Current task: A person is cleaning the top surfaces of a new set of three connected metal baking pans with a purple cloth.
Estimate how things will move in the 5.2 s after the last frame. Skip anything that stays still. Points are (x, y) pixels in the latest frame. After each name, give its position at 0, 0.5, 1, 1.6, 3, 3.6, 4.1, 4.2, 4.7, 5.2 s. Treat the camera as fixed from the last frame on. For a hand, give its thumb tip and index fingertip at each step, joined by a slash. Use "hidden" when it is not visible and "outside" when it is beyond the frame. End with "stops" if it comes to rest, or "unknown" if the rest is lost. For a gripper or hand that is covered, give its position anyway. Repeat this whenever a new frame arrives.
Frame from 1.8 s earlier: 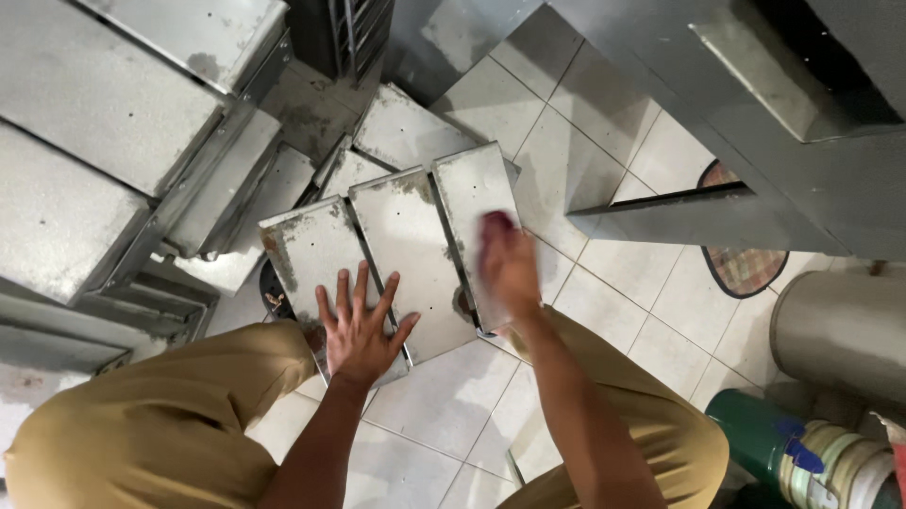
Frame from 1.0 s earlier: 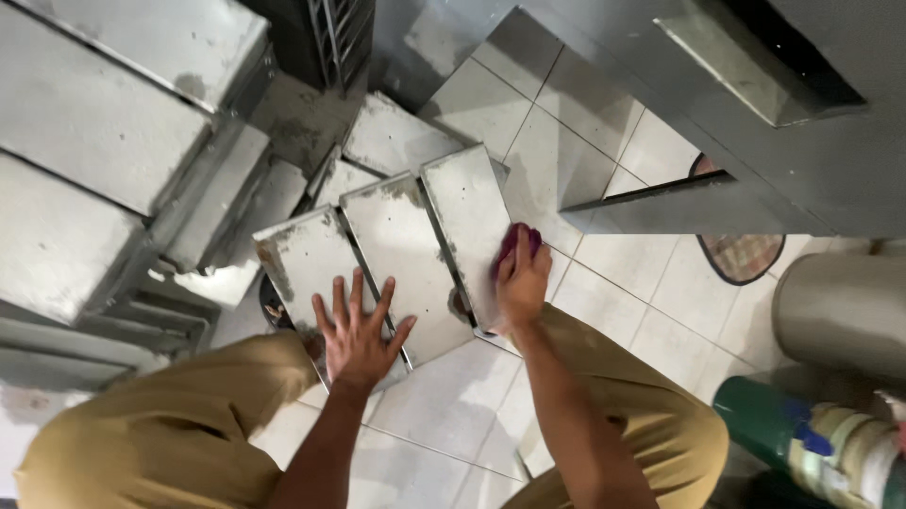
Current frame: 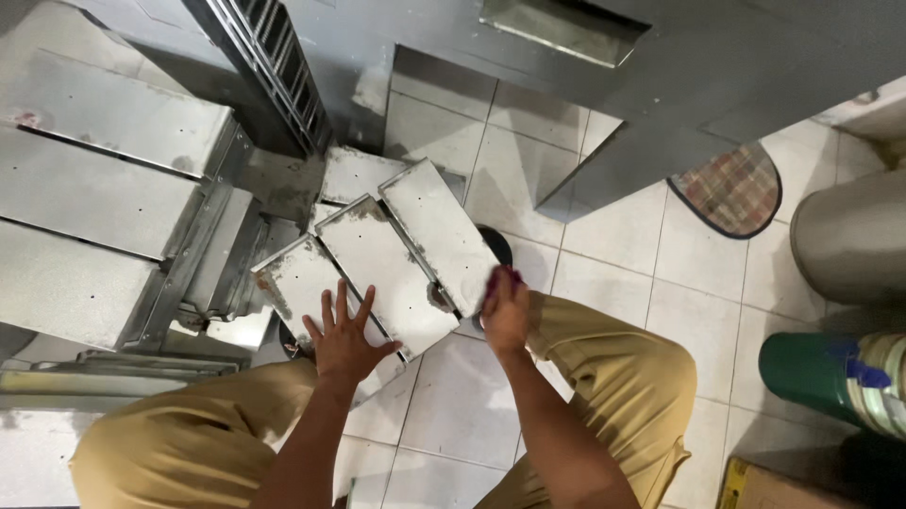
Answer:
purple cloth: (500, 286) (466, 256) (410, 202) (379, 213) (350, 236) (352, 238) (386, 233) (404, 222) (373, 243) (356, 272)
left hand: (399, 343)/(373, 285) (379, 326)/(376, 285) (369, 343)/(374, 302) (361, 342)/(372, 300) (363, 330)/(378, 304) (360, 333)/(375, 303) (362, 340)/(376, 301) (363, 340)/(377, 301) (364, 329)/(358, 278) (344, 311)/(340, 278)
right hand: (495, 292)/(488, 274) (457, 273)/(458, 245) (409, 206)/(404, 183) (373, 227)/(367, 203) (353, 249)/(348, 238) (356, 249)/(357, 234) (389, 246)/(390, 236) (399, 235)/(403, 220) (371, 258)/(370, 243) (365, 283)/(360, 279)

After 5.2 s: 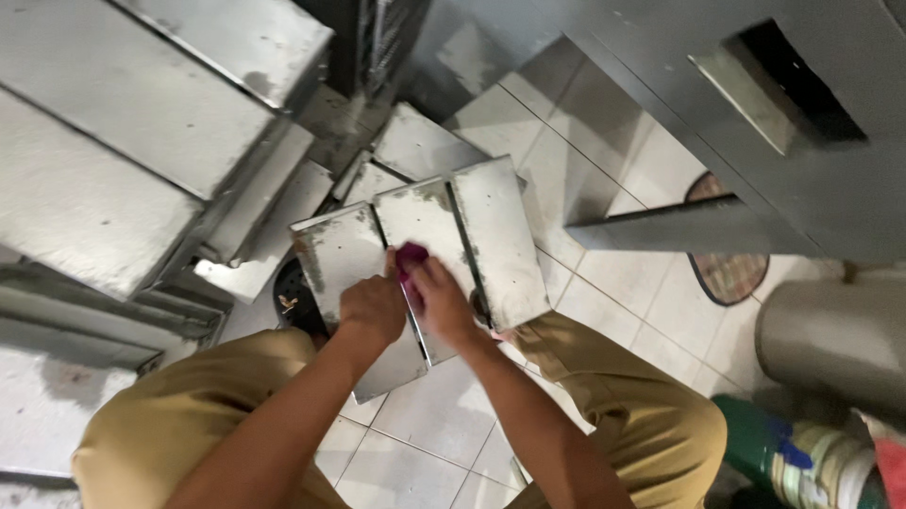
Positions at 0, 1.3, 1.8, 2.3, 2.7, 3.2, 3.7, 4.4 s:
purple cloth: (411, 263) (447, 286) (486, 326) (549, 329) (525, 324) (527, 309) (514, 332) (323, 258)
set of three connected metal baking pans: (433, 267) (430, 269) (434, 270) (433, 270) (439, 272) (445, 248) (448, 254) (438, 251)
left hand: (390, 305)/(389, 263) (388, 294)/(395, 265) (394, 298)/(397, 268) (399, 295)/(394, 268) (325, 269)/(297, 222) (334, 250)/(303, 215) (308, 254)/(315, 222) (324, 232)/(310, 235)
right hand: (418, 278)/(412, 273) (439, 306)/(442, 287) (466, 350)/(472, 347) (567, 325)/(564, 322) (534, 314)/(531, 313) (534, 310)/(544, 300) (518, 332)/(532, 324) (329, 283)/(327, 266)

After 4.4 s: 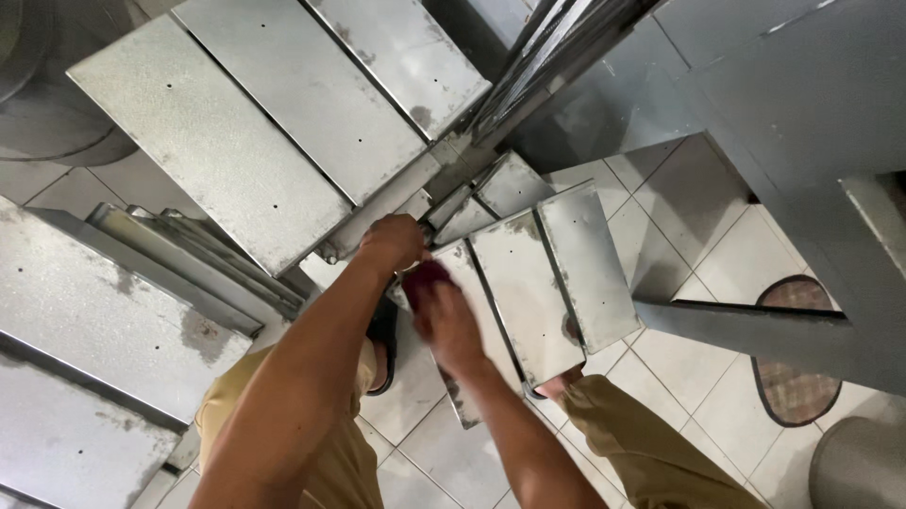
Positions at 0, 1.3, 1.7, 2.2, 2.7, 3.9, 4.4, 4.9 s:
purple cloth: (423, 280) (468, 271) (465, 276) (434, 297) (477, 284) (463, 306) (480, 350) (464, 368)
left hand: (426, 256)/(411, 255) (430, 259)/(421, 252) (427, 257)/(420, 252) (429, 257)/(420, 252) (429, 255)/(422, 252) (436, 281)/(427, 256) (430, 287)/(421, 254) (431, 287)/(421, 255)
right hand: (422, 304)/(425, 288) (455, 287)/(460, 273) (452, 294)/(459, 277) (432, 309)/(438, 298) (455, 306)/(466, 280) (457, 330)/(457, 309) (468, 371)/(474, 346) (473, 392)/(466, 372)

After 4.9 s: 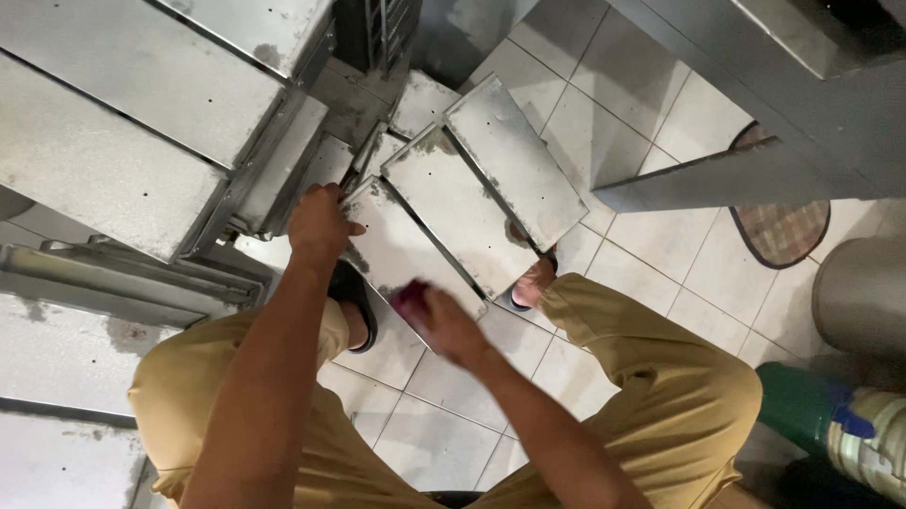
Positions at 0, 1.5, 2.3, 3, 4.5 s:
purple cloth: (411, 298) (474, 299) (536, 256) (493, 192) (424, 187)
right hand: (425, 318)/(414, 302) (462, 322)/(463, 308) (518, 269)/(525, 258) (491, 221)/(490, 188) (415, 196)/(424, 210)

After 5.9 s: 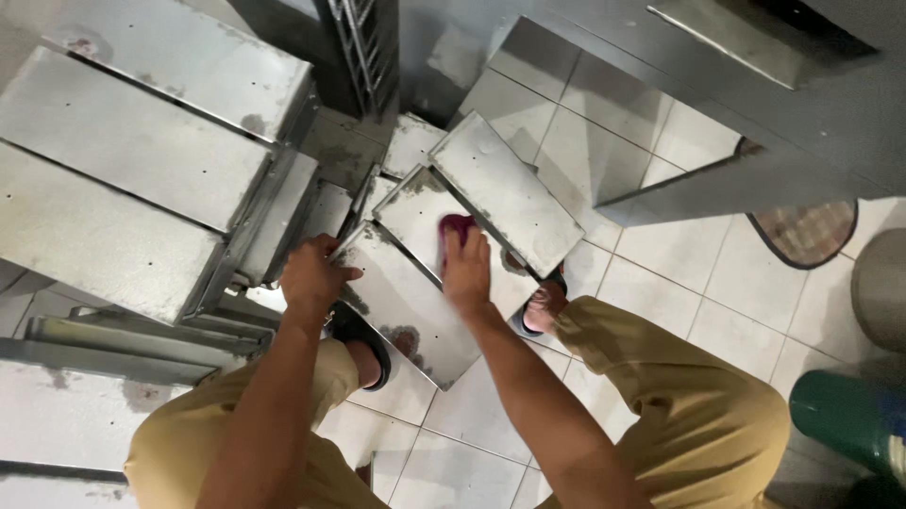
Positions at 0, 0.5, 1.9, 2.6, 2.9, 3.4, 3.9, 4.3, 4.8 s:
purple cloth: (454, 230) (461, 159) (437, 169) (409, 218) (493, 142) (425, 230) (434, 198) (438, 241) (437, 259)
right hand: (437, 250)/(439, 236) (451, 192)/(447, 158) (440, 191)/(434, 161) (425, 239)/(411, 229) (488, 170)/(484, 141) (432, 237)/(429, 237) (418, 211)/(435, 233) (441, 246)/(433, 248) (443, 270)/(433, 268)

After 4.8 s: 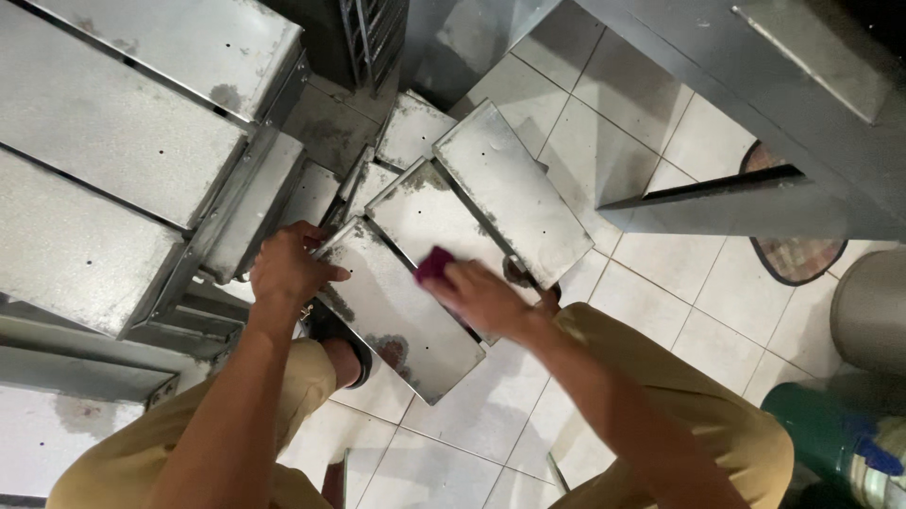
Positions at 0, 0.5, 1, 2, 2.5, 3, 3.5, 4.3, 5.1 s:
purple cloth: (435, 266) (437, 260) (500, 266) (572, 220) (497, 274) (490, 216) (477, 328) (375, 237) (350, 263)
left hand: (343, 278)/(322, 240) (344, 277)/(322, 241) (343, 277)/(321, 241) (345, 277)/(319, 245) (344, 276)/(319, 244) (343, 278)/(321, 244) (344, 278)/(322, 242) (336, 244)/(334, 239) (331, 244)/(330, 240)
right hand: (440, 279)/(429, 276) (457, 280)/(440, 260) (506, 284)/(494, 280) (559, 234)/(563, 205) (476, 292)/(480, 296) (475, 249)/(471, 218) (486, 344)/(480, 331) (365, 267)/(357, 232) (355, 298)/(341, 265)

